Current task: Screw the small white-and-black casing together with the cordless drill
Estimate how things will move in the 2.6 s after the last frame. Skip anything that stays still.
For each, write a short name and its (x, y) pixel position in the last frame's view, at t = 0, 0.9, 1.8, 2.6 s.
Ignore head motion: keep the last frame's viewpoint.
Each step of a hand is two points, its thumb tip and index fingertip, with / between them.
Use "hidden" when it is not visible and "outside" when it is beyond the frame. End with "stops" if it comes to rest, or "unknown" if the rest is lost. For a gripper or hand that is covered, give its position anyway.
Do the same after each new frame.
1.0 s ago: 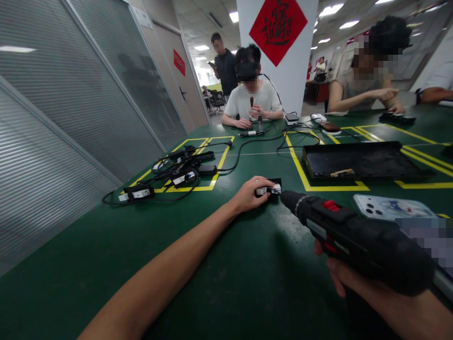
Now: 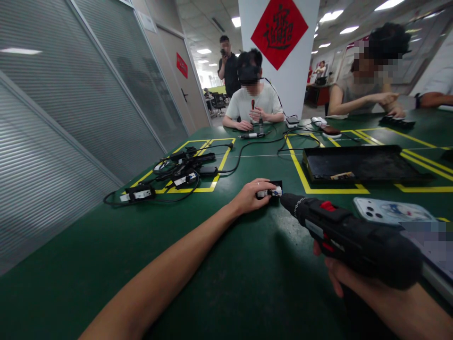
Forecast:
black and red cordless drill: (352, 240) (342, 240) (340, 234) (347, 232)
left hand: (269, 198)/(279, 188) (269, 196)/(274, 172) (268, 197)/(270, 181) (268, 197)/(271, 182)
right hand: (329, 266)/(324, 253) (314, 252)/(308, 236) (321, 250)/(317, 257) (322, 251)/(324, 251)

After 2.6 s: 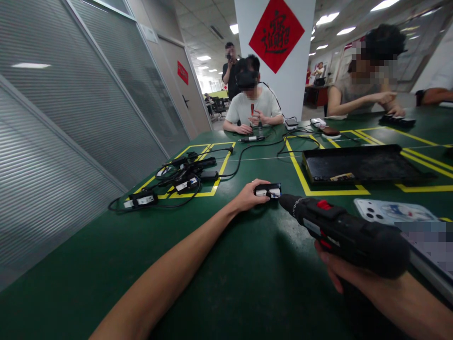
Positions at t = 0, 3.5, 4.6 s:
right hand: (321, 255)/(323, 254) (319, 251)/(322, 260) (321, 242)/(317, 245)

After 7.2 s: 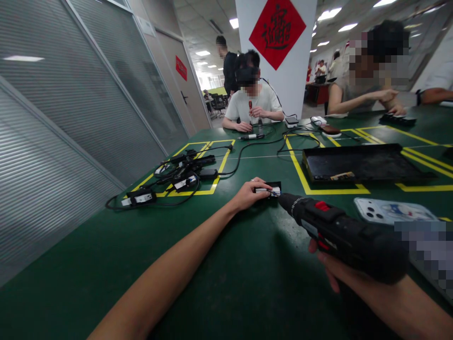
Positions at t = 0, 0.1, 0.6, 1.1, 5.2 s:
right hand: (315, 246)/(315, 246) (316, 245)/(315, 246) (318, 250)/(315, 242) (317, 261)/(314, 260) unknown

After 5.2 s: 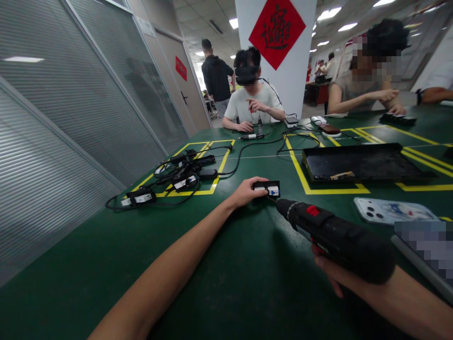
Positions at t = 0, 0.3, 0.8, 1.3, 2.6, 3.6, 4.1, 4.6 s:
black and red cordless drill: hidden (335, 240) (335, 240) (335, 239) (334, 238) (338, 237) (338, 239) (347, 240)

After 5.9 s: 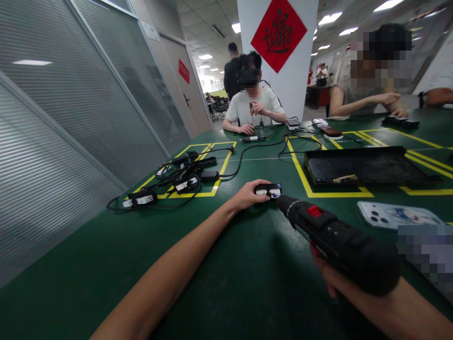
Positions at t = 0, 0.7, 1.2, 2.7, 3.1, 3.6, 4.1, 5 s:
black and red cordless drill: hidden (337, 245) (336, 245) (343, 237) (343, 234) (343, 235) (343, 237) hidden

